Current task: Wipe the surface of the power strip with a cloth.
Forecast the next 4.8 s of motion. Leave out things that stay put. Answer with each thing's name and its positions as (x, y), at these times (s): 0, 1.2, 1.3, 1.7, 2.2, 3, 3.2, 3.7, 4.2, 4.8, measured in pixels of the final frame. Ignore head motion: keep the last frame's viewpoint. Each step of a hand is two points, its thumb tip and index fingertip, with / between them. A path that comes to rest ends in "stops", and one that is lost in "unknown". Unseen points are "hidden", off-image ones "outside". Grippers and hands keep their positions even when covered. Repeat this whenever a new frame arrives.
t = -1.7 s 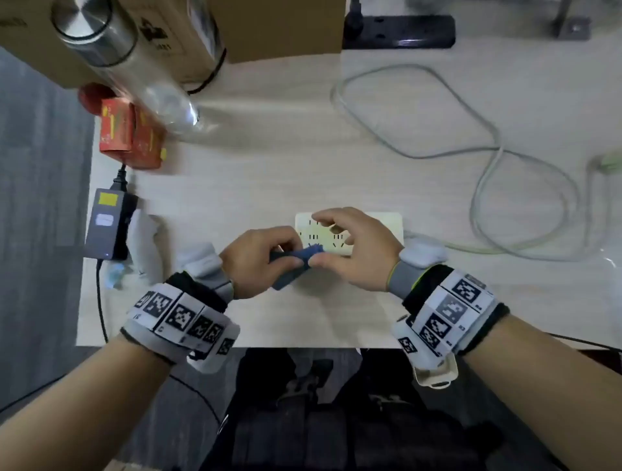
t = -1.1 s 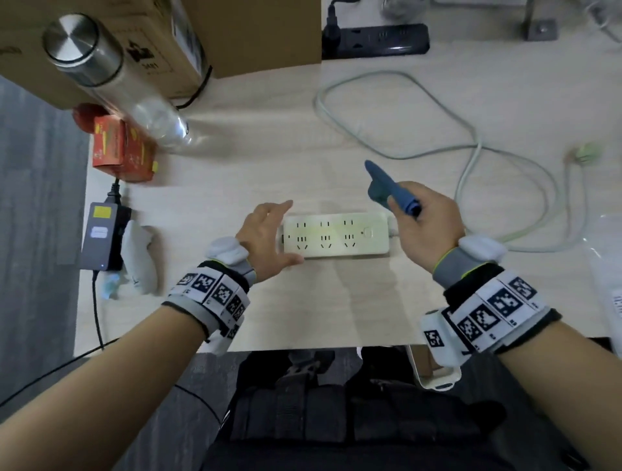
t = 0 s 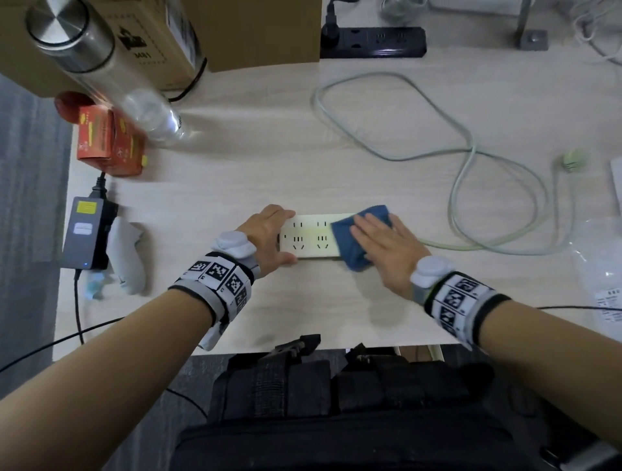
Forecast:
blue cloth: (361, 237) (335, 232) (364, 234) (320, 233) (375, 233) (375, 236) (346, 233) (362, 230) (306, 230) (370, 229)
right hand: (376, 254)/(356, 226) (340, 253)/(322, 224) (372, 255)/(357, 228) (324, 258)/(301, 232) (379, 263)/(368, 233) (396, 262)/(366, 235) (360, 265)/(329, 242) (368, 250)/(351, 228) (304, 267)/(280, 243) (381, 253)/(371, 230)

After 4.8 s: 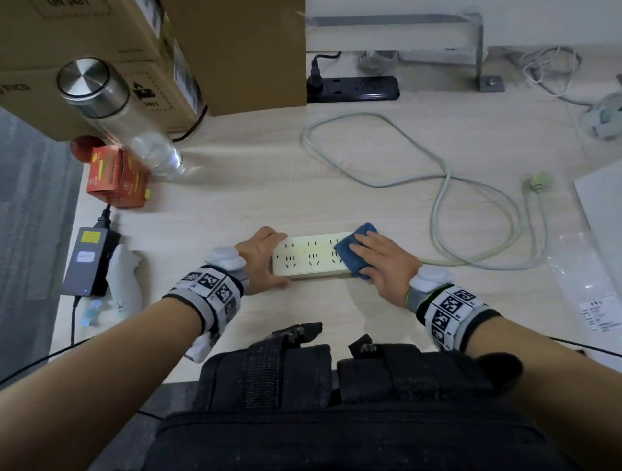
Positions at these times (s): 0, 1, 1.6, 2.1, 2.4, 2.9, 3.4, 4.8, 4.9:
white power strip with cord: (324, 253) (316, 235) (318, 235) (330, 231) (319, 235) (333, 232) (320, 254) stops
blue cloth: (358, 250) (353, 227) (350, 233) (286, 237) (356, 232) (287, 238) (355, 241) (327, 253) (354, 251)
left hand: (293, 283)/(284, 237) (285, 244)/(286, 230) (285, 243)/(284, 227) (279, 245)/(283, 236) (286, 245)/(284, 231) (280, 244)/(283, 237) (282, 232)/(283, 240) (288, 280)/(280, 236) (287, 281)/(280, 235)
right hand: (369, 271)/(358, 250) (363, 250)/(352, 233) (371, 248)/(355, 232) (310, 256)/(286, 240) (378, 244)/(363, 233) (308, 253)/(291, 244) (368, 236)/(356, 232) (353, 273)/(318, 250) (374, 278)/(349, 253)

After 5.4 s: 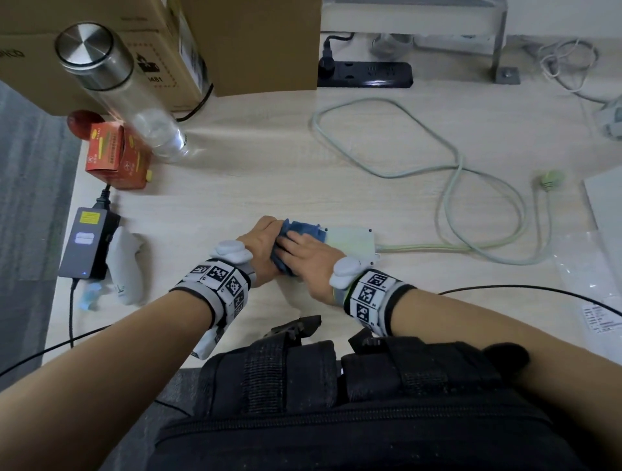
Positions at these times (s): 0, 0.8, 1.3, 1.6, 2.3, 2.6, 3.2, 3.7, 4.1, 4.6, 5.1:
blue cloth: (297, 243) (303, 243) (359, 249) (299, 245) (309, 244) (309, 246) (307, 246) (357, 247) (299, 245) (339, 244) (362, 246)
right hand: (302, 276)/(277, 249) (315, 277)/(293, 256) (374, 282)/(348, 263) (303, 274)/(277, 257) (308, 286)/(295, 245) (314, 289)/(298, 244) (304, 301)/(291, 250) (365, 303)/(348, 253) (296, 303)/(282, 248) (337, 294)/(325, 246) (369, 273)/(354, 250)

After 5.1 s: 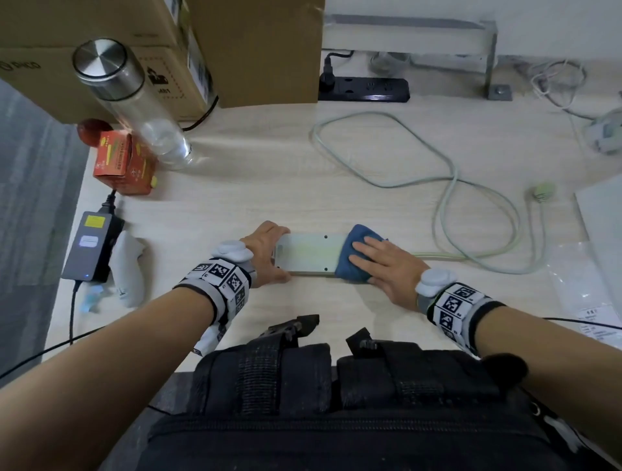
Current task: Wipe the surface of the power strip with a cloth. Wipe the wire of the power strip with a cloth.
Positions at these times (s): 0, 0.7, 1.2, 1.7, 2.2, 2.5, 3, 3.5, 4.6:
white power strip with cord: (324, 254) (323, 246) (316, 245) (325, 244) (317, 244) (326, 246) (317, 250) (325, 248) (347, 240)
blue cloth: (360, 253) (351, 229) (352, 236) (298, 241) (322, 243) (293, 244) (340, 247) (288, 246) (383, 227)
left hand: (292, 277)/(287, 233) (288, 241)/(282, 237) (282, 253)/(286, 235) (279, 254)/(283, 245) (282, 256)/(287, 240) (277, 257)/(280, 249) (283, 257)/(287, 241) (277, 257)/(282, 244) (337, 239)/(334, 225)
right hand: (366, 279)/(352, 256) (362, 227)/(361, 238) (371, 256)/(358, 235) (327, 268)/(292, 247) (346, 263)/(316, 246) (317, 269)/(284, 244) (360, 256)/(342, 241) (304, 264)/(292, 252) (397, 226)/(386, 220)

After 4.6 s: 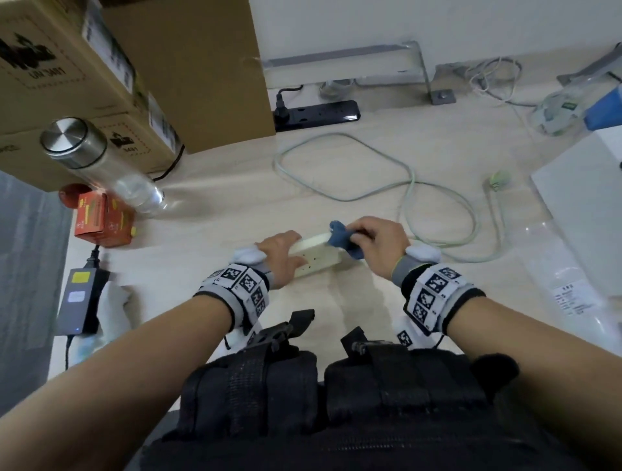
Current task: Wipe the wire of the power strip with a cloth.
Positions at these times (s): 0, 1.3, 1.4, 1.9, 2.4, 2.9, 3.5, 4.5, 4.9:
white power strip with cord: (314, 256) (320, 224) (316, 229) (313, 227) (317, 213) (313, 230) (307, 221) (279, 219) (290, 203)
blue cloth: (344, 239) (351, 193) (351, 196) (359, 202) (357, 179) (351, 159) (340, 140) (357, 103) (322, 116)
left hand: (305, 257)/(301, 244) (331, 252)/(320, 183) (329, 263)/(317, 196) (315, 228)/(308, 214) (320, 218)/(310, 200) (354, 224)/(325, 188) (344, 204)/(308, 169) (315, 205)/(300, 173) (322, 163)/(311, 133)
right hand: (357, 235)/(346, 232) (364, 189)/(348, 183) (364, 191)/(348, 184) (374, 197)/(367, 197) (384, 168)/(352, 172) (383, 134)/(347, 157) (360, 124)/(335, 144) (367, 73)/(352, 95) (327, 104)/(315, 121)

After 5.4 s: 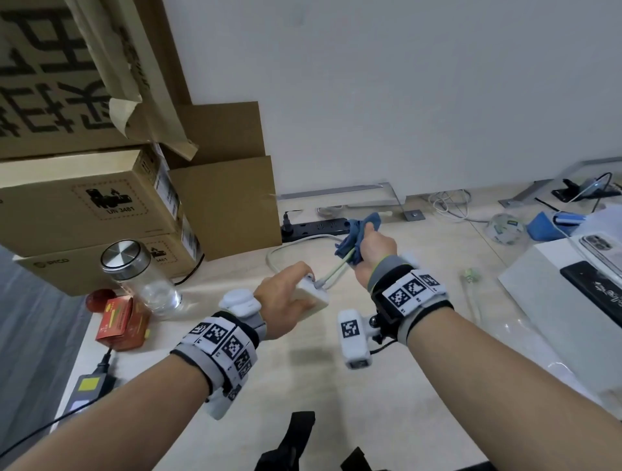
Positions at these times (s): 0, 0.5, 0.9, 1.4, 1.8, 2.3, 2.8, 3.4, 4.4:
white power strip with cord: (299, 303) (303, 309) (301, 324) (304, 332) (281, 335) (281, 343) (285, 332) (278, 339) (254, 384)
blue cloth: (356, 238) (352, 253) (327, 260) (324, 255) (336, 256) (337, 262) (321, 263) (322, 264) (366, 260)
left hand: (316, 299)/(309, 284) (318, 307)/(313, 292) (327, 291)/(322, 286) (323, 277)/(320, 285) (311, 278)/(307, 293) (314, 291)/(306, 304) (310, 276)/(311, 283) (309, 279)/(306, 289) (300, 349)/(281, 355)
right hand: (362, 225)/(356, 236) (356, 237)/(348, 250) (332, 254)/(322, 267) (328, 248)/(317, 260) (346, 245)/(333, 257) (347, 247)/(341, 259) (326, 252)/(317, 264) (332, 253)/(318, 261) (377, 247)/(370, 258)

